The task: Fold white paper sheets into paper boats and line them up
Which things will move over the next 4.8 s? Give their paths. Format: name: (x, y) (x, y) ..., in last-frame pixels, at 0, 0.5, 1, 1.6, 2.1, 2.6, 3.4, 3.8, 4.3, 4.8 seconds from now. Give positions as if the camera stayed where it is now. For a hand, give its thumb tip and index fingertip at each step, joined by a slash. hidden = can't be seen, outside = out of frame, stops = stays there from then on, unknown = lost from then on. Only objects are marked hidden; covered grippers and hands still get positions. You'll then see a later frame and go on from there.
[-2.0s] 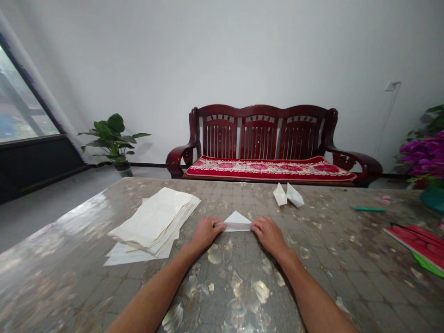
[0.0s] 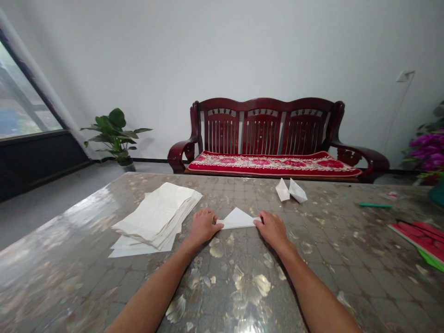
white paper sheet folded into a triangle or diamond: (237, 220) (239, 220) (239, 219) (240, 219) (239, 218) (237, 219) (234, 217) (237, 218) (244, 217) (241, 212)
left hand: (220, 225)/(216, 223) (223, 226)/(231, 224) (235, 238)/(237, 228) (237, 241)/(240, 225) (234, 239)/(237, 225) (225, 238)/(224, 223) (257, 235)/(256, 219) (226, 224)/(226, 211) (234, 229)/(238, 212) (230, 220)/(230, 222)
right hand: (257, 221)/(258, 219) (260, 221)/(260, 216) (262, 221)/(261, 222) (257, 223)/(252, 219) (233, 245)/(239, 224) (243, 240)/(250, 221) (251, 236)/(252, 219) (249, 235)/(253, 219) (259, 226)/(259, 209) (259, 224)/(261, 207)

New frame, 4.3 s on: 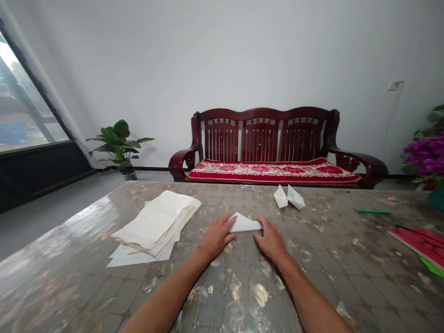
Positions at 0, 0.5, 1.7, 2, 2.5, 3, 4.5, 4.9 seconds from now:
white paper sheet folded into a triangle or diamond: (242, 224) (240, 219) (244, 221) (239, 229) (238, 234) (238, 233) (239, 237) (242, 228)
left hand: (232, 236)/(236, 219) (228, 228)/(229, 230) (236, 227)/(237, 222) (227, 220)/(229, 220) (235, 225)/(237, 218) (230, 224)/(230, 216) (229, 231)/(236, 224) (235, 221)/(234, 214)
right hand: (257, 233)/(257, 216) (258, 231)/(260, 214) (247, 228)/(246, 210) (254, 226)/(250, 208) (247, 228)/(243, 212) (250, 228)/(245, 213) (252, 233)/(243, 228) (253, 229)/(246, 222)

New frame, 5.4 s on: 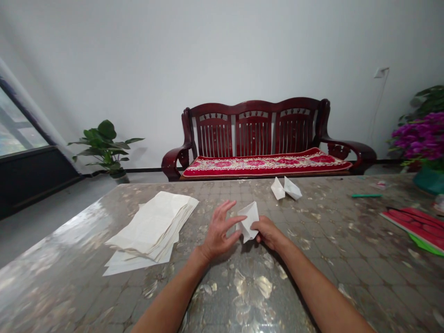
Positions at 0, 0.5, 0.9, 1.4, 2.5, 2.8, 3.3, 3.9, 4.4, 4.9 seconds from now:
white paper sheet folded into a triangle or diamond: (248, 222) (237, 224) (238, 228) (236, 232) (236, 230) (236, 231) (237, 208) (241, 228) (238, 230) (238, 233)
left hand: (238, 229)/(244, 218) (237, 219)/(235, 222) (235, 219)/(232, 221) (236, 218)/(232, 221) (237, 220)/(233, 222) (237, 217)/(233, 224) (234, 225)/(239, 228) (231, 230)/(234, 225) (223, 228)/(230, 226) (229, 235)/(232, 232)
right hand: (251, 229)/(244, 225) (256, 208)/(251, 206) (242, 216)/(240, 219) (239, 224)/(238, 218) (242, 223)/(240, 224) (240, 222)/(239, 217) (250, 221)/(247, 216) (254, 222)/(249, 222) (254, 227)/(247, 224) (254, 239)/(241, 230)

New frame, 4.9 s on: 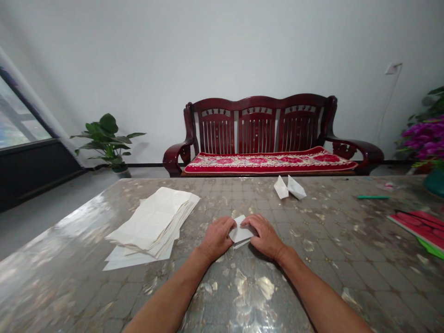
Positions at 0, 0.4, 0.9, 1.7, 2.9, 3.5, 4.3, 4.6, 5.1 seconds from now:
white paper sheet folded into a triangle or diamond: (240, 231) (238, 231) (240, 233) (242, 228) (244, 221) (245, 225) (240, 224) (247, 225) (243, 225)
left hand: (230, 233)/(234, 230) (232, 234)/(233, 230) (233, 242)/(238, 238) (239, 252)/(241, 238) (239, 235)/(243, 222) (241, 235)/(243, 220) (239, 232)/(235, 221) (250, 227)/(249, 213) (247, 221)/(246, 209)
right hand: (256, 239)/(243, 229) (251, 238)/(242, 233) (252, 241)/(245, 241) (248, 233)/(247, 233) (246, 234)/(238, 224) (249, 218)/(250, 206) (245, 230)/(244, 214) stops

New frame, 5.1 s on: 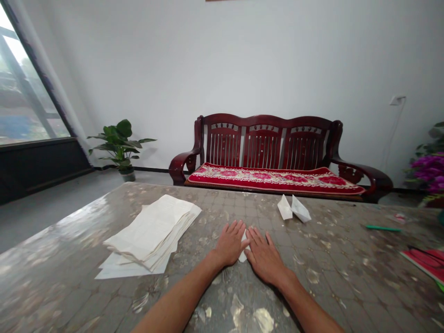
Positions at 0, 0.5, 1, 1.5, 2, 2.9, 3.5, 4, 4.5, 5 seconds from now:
white paper sheet folded into a triangle or diamond: (243, 244) (242, 243) (242, 244) (244, 238) (253, 232) (248, 240) stops
left hand: (247, 240)/(247, 227) (239, 235)/(237, 222) (238, 232)/(235, 220) (244, 231)/(239, 230) (230, 224)/(233, 220) (239, 237)/(244, 228) (240, 247)/(245, 235) (236, 240)/(239, 238) (232, 233)/(231, 235) (233, 231)/(230, 235)
right hand: (245, 249)/(245, 232) (248, 251)/(248, 233) (248, 251)/(247, 233) (251, 246)/(256, 223) (261, 237)/(254, 239) (267, 247)/(253, 235) (258, 242)/(251, 234) (257, 241)/(252, 240) (259, 235)/(258, 240) (259, 234)/(259, 232)

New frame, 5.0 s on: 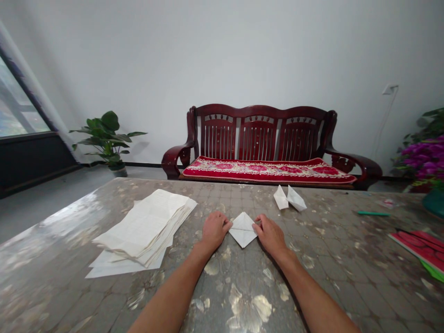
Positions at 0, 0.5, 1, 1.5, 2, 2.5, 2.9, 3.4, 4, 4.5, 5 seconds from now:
left hand: (230, 223)/(227, 226) (229, 223)/(227, 227) (230, 224)/(231, 222) (237, 227)/(244, 220) (241, 232)/(245, 221) (245, 237)/(245, 221) (245, 237)/(245, 221) (244, 237)/(245, 221) stops
right hand: (256, 224)/(256, 223) (256, 225)/(253, 226) (256, 226)/(251, 225) (255, 227)/(250, 225) (253, 229)/(245, 226) (259, 232)/(257, 225) (259, 231)/(259, 231) (261, 231)/(259, 232) (261, 235)/(251, 236) (264, 233)/(256, 234) (255, 241)/(244, 237)

